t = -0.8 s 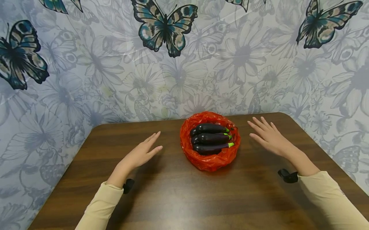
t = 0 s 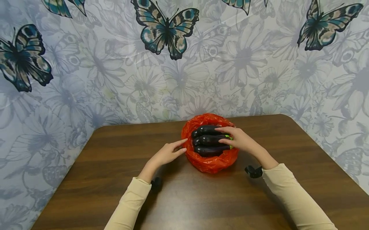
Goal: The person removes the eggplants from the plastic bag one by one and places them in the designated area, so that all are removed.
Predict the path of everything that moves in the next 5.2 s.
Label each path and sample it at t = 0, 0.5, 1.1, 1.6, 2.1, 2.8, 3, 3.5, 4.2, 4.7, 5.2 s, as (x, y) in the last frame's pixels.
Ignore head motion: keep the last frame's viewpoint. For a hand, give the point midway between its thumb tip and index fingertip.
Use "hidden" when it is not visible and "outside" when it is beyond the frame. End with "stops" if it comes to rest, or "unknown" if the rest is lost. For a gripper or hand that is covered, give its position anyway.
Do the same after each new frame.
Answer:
dark purple eggplant: (212, 141) (212, 140) (212, 141) (217, 134) (245, 131) (260, 139) stops
right hand: (218, 137) (213, 140) (212, 141) (216, 137) (244, 132) (260, 140) (259, 141) (259, 141) (257, 140) (254, 135) (233, 132)

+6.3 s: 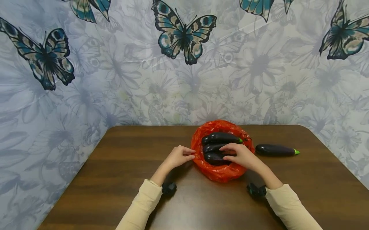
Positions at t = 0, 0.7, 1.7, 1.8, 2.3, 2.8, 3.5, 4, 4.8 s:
dark purple eggplant: (221, 159) (220, 159) (223, 155) (223, 154) (224, 151) (251, 146) (281, 154) (281, 158) (281, 158)
right hand: (223, 156) (221, 159) (221, 158) (222, 156) (225, 152) (250, 147) (281, 156) (282, 160) (283, 160)

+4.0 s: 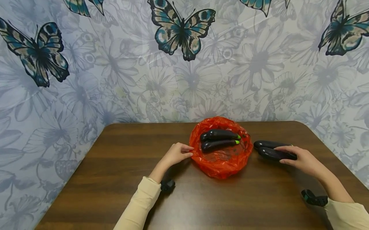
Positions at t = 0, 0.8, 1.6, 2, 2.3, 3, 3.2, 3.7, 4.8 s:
dark purple eggplant: (223, 134) (223, 134) (223, 134) (223, 134) (223, 134) (223, 134) (225, 137) (222, 142) (222, 146)
right hand: (279, 156) (280, 157) (281, 155) (276, 153) (258, 143) (226, 136) (225, 138) (224, 141) (225, 145)

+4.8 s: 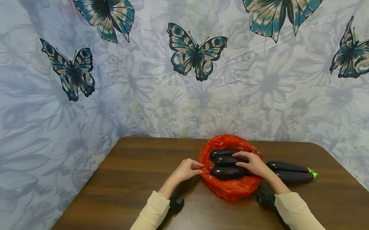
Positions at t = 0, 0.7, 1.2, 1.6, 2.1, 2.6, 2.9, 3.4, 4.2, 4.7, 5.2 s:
dark purple eggplant: (232, 161) (234, 156) (238, 158) (246, 160) (263, 166) (286, 173) (295, 181) (304, 191) stops
right hand: (235, 161) (239, 157) (242, 159) (250, 161) (266, 167) (292, 175) (302, 181) (310, 191) (309, 190) stops

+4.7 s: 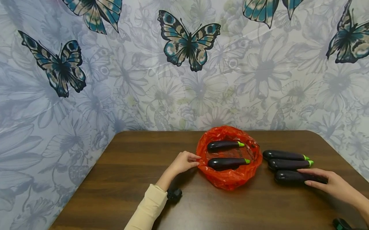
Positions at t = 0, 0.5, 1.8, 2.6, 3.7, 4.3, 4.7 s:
right hand: (304, 177) (303, 177) (299, 169) (230, 149) (227, 160) stops

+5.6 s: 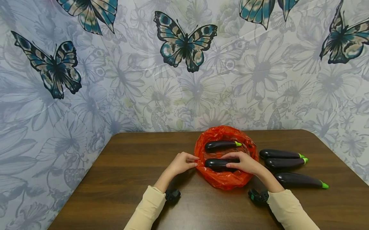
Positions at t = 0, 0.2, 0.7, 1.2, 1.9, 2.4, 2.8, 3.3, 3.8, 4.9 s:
dark purple eggplant: (224, 164) (224, 164) (224, 161) (225, 156) (248, 157) (288, 168) (302, 181) (308, 193) (304, 192) (304, 191)
right hand: (224, 163) (224, 163) (225, 161) (225, 155) (251, 156) (291, 167) (311, 182) (312, 191) (308, 190) (310, 186)

